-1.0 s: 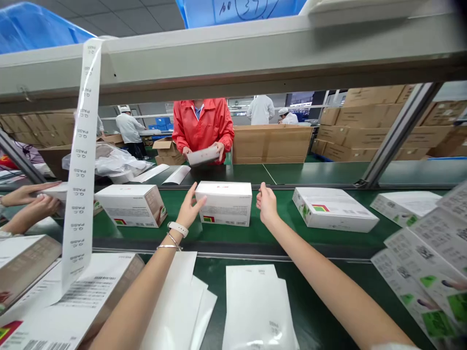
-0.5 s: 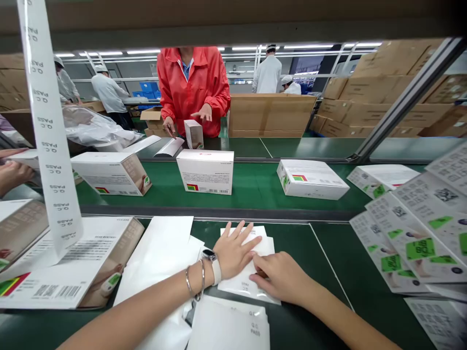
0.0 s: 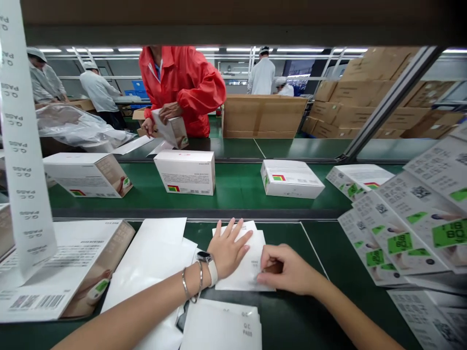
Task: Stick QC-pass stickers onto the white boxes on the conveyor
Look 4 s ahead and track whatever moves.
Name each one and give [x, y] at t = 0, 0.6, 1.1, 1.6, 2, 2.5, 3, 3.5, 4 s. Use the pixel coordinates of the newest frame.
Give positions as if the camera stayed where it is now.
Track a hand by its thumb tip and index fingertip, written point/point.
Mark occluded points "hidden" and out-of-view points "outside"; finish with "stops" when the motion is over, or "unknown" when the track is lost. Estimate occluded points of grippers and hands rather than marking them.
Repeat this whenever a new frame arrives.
white product box: [291, 178] [291, 178] [291, 178] [291, 178] [291, 178] [291, 178] [234, 164] [217, 173] [217, 173]
small QC-pass sticker: [259, 269] [287, 178] [271, 177] [270, 171] [264, 174] hidden hidden hidden hidden
left hand: [249, 247]/[254, 232] [262, 190]/[269, 178] [262, 189]/[270, 180] [260, 182]/[260, 179] [247, 186]/[253, 180] [212, 168]/[212, 169] [216, 173]/[204, 156] [227, 195]/[226, 181] [251, 259]/[260, 242]
right hand: [260, 276]/[271, 271] [287, 181]/[293, 181] [272, 181]/[277, 180] [270, 169]/[276, 173] [266, 173]/[272, 178] [264, 163]/[264, 173] [271, 145]/[264, 156] [261, 185]/[268, 192] [261, 257]/[271, 257]

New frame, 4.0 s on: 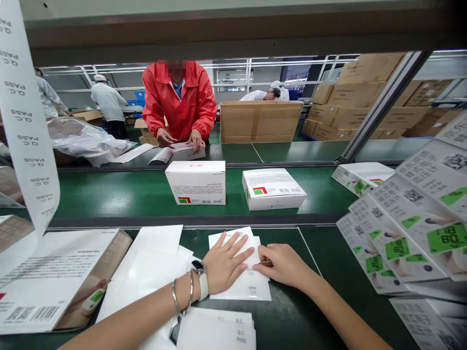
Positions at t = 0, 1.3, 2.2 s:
small QC-pass sticker: [254, 268] [260, 181] hidden
left hand: [246, 267]/[256, 249] [237, 203]/[245, 192] [208, 198]/[214, 192]
right hand: [258, 265]/[267, 265] [258, 183]/[266, 183] [249, 178]/[253, 186]

